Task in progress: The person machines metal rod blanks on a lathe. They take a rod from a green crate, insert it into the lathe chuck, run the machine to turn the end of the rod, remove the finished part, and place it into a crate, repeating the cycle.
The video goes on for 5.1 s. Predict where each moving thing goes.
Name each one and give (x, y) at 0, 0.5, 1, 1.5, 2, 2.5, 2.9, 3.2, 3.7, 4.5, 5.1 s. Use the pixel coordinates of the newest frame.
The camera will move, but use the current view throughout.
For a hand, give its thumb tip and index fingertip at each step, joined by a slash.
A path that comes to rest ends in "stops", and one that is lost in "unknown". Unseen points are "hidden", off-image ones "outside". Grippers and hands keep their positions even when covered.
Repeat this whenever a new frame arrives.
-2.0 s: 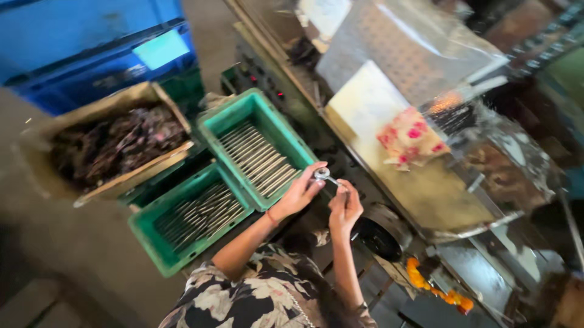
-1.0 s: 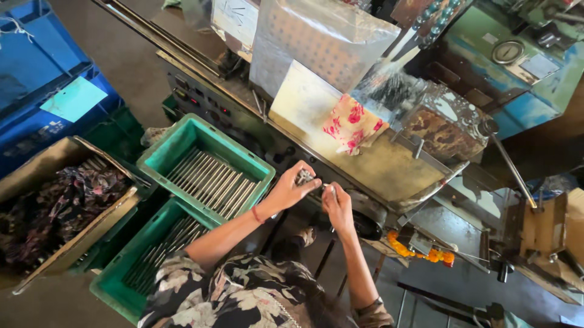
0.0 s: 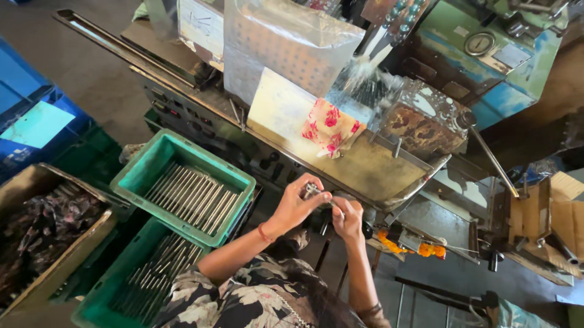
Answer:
steel rod: (307, 193) (307, 198) (334, 162) (386, 84) (379, 70) (381, 59) (378, 53) (381, 54) (398, 41) hidden hidden
steel rod: hidden hidden hidden (385, 52) (381, 53) (380, 61) (375, 55) (375, 55) (383, 59) (247, 154) (203, 178)
ring-shaped metal lathe dog: (311, 190) (320, 171) (350, 138) (360, 95) (368, 66) (373, 45) (366, 43) (369, 44) (384, 33) hidden hidden
ring-shaped metal lathe dog: hidden hidden hidden (371, 42) (374, 41) (373, 47) (363, 44) (365, 45) (389, 38) (248, 149) (201, 177)
small metal key wrench: (337, 209) (334, 203) (364, 161) hidden hidden hidden hidden hidden hidden (270, 154) (234, 171)
long steel tailstock lever: (495, 161) (495, 161) (495, 161) (494, 140) (488, 153) (492, 152) (490, 153) (491, 154) (493, 160) stops
left hand: (328, 196)/(320, 192) (332, 176)/(327, 176) (362, 143)/(355, 144) (400, 59)/(394, 61) (386, 48)/(380, 44) (389, 47)/(376, 45) (384, 43)/(369, 40) (383, 42)/(368, 41) (393, 44)/(392, 52) (263, 141)/(254, 155) (212, 160)/(209, 179)
right hand: (332, 205)/(332, 198) (336, 195)/(334, 206) (362, 165)/(354, 175) (514, 133)/(519, 143) (519, 154)/(513, 167) (528, 154)/(519, 165) (522, 152)/(515, 166) (521, 153)/(517, 165) (422, 212)/(412, 213) (283, 151)/(278, 159) (229, 167)/(223, 169)

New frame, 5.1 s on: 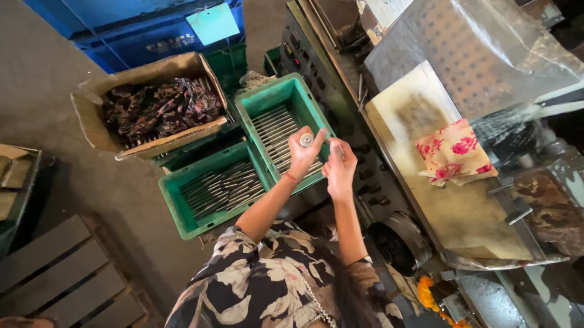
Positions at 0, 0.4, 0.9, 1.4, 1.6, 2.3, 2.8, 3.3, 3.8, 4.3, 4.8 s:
steel rod: (306, 140) (304, 137) (307, 169) (304, 170) (304, 170) (304, 170) (304, 170) (304, 170) hidden hidden hidden
steel rod: hidden hidden hidden hidden hidden hidden hidden (239, 173) (324, 196) (345, 205) (351, 201)
ring-shaped metal lathe dog: (308, 139) (304, 135) (359, 145) (343, 177) (338, 179) (343, 194) (342, 202) (337, 192) (343, 182) (348, 205) (357, 204)
small metal key wrench: (338, 150) (330, 148) hidden hidden hidden hidden hidden hidden hidden hidden (368, 227)
left hand: (325, 129)/(312, 144) (321, 132)/(314, 141) (311, 161)/(310, 162) (230, 197)/(222, 202) (232, 198)/(225, 198) (244, 196)/(233, 191) (248, 193)/(242, 193) (249, 181)/(245, 182) (337, 187)/(346, 175) (350, 217)/(353, 205) (368, 216)/(363, 209)
right hand: (336, 144)/(329, 143) (323, 141)/(325, 136) (382, 162)/(384, 160) (363, 190)/(365, 190) (359, 194)/(360, 192) (359, 211)/(360, 207) (355, 216)/(357, 211) (350, 206)/(352, 202) (359, 198)/(360, 192) (369, 209)/(355, 219) (364, 222)/(371, 220)

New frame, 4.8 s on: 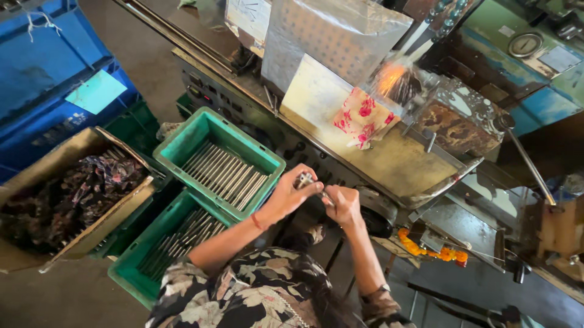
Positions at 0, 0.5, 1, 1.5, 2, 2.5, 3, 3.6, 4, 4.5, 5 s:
steel rod: hidden hidden hidden hidden hidden hidden (425, 49) (425, 49) (419, 53) (440, 45) (418, 51)
steel rod: (301, 181) (313, 186) (302, 206) (299, 209) (299, 155) (407, 87) (403, 80) (399, 85) (403, 79) (426, 59) (404, 63)
ring-shaped metal lathe dog: hidden hidden hidden hidden hidden hidden hidden hidden (405, 44) (427, 34) (403, 44)
ring-shaped metal lathe dog: (305, 179) (317, 183) (321, 178) (319, 177) (319, 134) hidden hidden hidden hidden (439, 30) (410, 39)
small metal key wrench: (327, 197) (342, 207) (344, 203) (332, 198) hidden hidden hidden hidden hidden hidden hidden
long steel tailstock lever: (532, 167) (532, 167) (532, 167) (532, 167) (532, 167) (536, 151) (531, 155) stops
left hand: (320, 186)/(314, 183) (331, 189)/(326, 186) (333, 182)/(327, 184) (327, 181)/(324, 184) (324, 142)/(317, 136) (432, 50)/(427, 56) (426, 41)/(421, 45) (421, 47)/(414, 47) (423, 47)/(416, 43) (444, 39)/(435, 34) (422, 42)/(408, 39)
right hand: (322, 195)/(327, 190) (334, 209)/(335, 204) (338, 204)/(336, 214) (327, 203)/(334, 214) (407, 162)/(419, 175) (560, 148)/(562, 159) (560, 153)/(552, 171) (565, 156)/(554, 174) (562, 160)/(551, 177) (571, 158)/(559, 172) (572, 158)/(555, 175)

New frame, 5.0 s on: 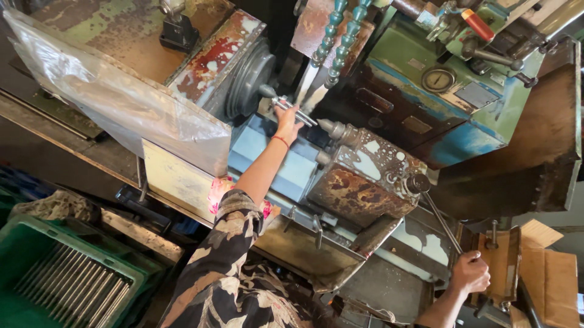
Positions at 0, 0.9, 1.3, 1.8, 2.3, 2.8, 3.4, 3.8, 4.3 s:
steel rod: (294, 116) (287, 96) (215, 206) (90, 279) outside outside outside outside outside
ring-shaped metal lathe dog: (278, 104) (276, 81) (216, 178) (85, 254) outside outside outside outside outside
ring-shaped metal lathe dog: (282, 101) (265, 110) (252, 117) hidden hidden hidden hidden hidden hidden
long steel tailstock lever: (445, 228) (446, 241) stops
flat metal snap gauge: hidden hidden hidden hidden outside outside outside (278, 263) hidden
left hand: (300, 101)/(286, 94) (297, 86)/(290, 88) (230, 183)/(228, 197) (76, 250)/(101, 260) (11, 312)/(18, 301) outside outside outside outside
right hand: (483, 245)/(466, 263) (399, 313)/(381, 305) (360, 325)/(353, 321) (300, 224)/(313, 233) outside outside outside (289, 265)/(302, 268) outside

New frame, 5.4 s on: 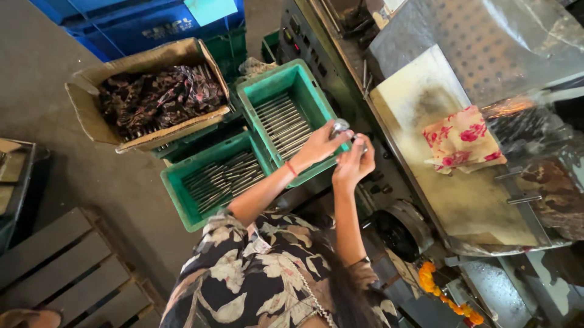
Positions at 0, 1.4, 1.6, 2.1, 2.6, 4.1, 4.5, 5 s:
steel rod: (336, 130) (307, 153) (306, 159) hidden hidden hidden hidden hidden
steel rod: hidden hidden hidden hidden hidden (362, 176) (370, 182) (363, 191)
ring-shaped metal lathe dog: (340, 128) (375, 188) (373, 189) (350, 189) (354, 195) (369, 175) (372, 181) (393, 174)
small metal key wrench: (359, 146) hidden hidden hidden hidden hidden hidden (404, 200)
left hand: (348, 136)/(343, 133) (317, 143)/(322, 140) (315, 145)/(323, 139) (247, 191)/(237, 188) (252, 193)/(241, 193) (372, 185)/(374, 169) (379, 198)/(377, 185) (406, 186)/(399, 184)
right hand: (360, 140)/(359, 135) (390, 205)/(390, 201) (387, 208)/(389, 204) (366, 203)/(367, 199) (368, 211)/(370, 206) (387, 200)/(383, 192) (394, 197)/(382, 206) (400, 197)/(406, 192)

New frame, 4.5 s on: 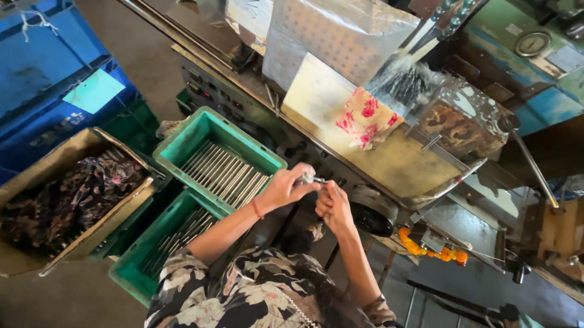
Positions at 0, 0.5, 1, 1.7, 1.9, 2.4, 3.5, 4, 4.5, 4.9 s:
steel rod: (304, 179) (304, 189) (325, 175) (328, 185) (331, 182) (333, 173) (413, 136) (425, 68) (418, 66) (422, 48)
ring-shaped metal lathe dog: (308, 178) (321, 163) (329, 173) (347, 161) (350, 157) (352, 149) (434, 116) (424, 81) (416, 54) (411, 37)
small metal key wrench: hidden (343, 181) (350, 194) (365, 183) (367, 183) (368, 173) (445, 142) hidden hidden hidden
long steel tailstock lever: (536, 169) (536, 169) (536, 169) (536, 169) (536, 169) (536, 169) (536, 169) (537, 152) stops
left hand: (317, 189)/(311, 179) (334, 169)/(330, 170) (345, 180)/(338, 176) (359, 164)/(354, 165) (363, 162)/(358, 162) (366, 156)/(361, 156) (447, 121)/(440, 124) (439, 40)/(432, 42) (428, 38)/(419, 39) (431, 35)/(414, 35)
right hand: (334, 183)/(328, 195) (339, 180)/(342, 174) (347, 193)/(349, 184) (359, 183)/(369, 180) (362, 183)/(373, 180) (362, 171)/(368, 167) (445, 142)/(434, 156) (564, 153)/(561, 174) (569, 154)/(562, 168) (574, 152)/(564, 168)

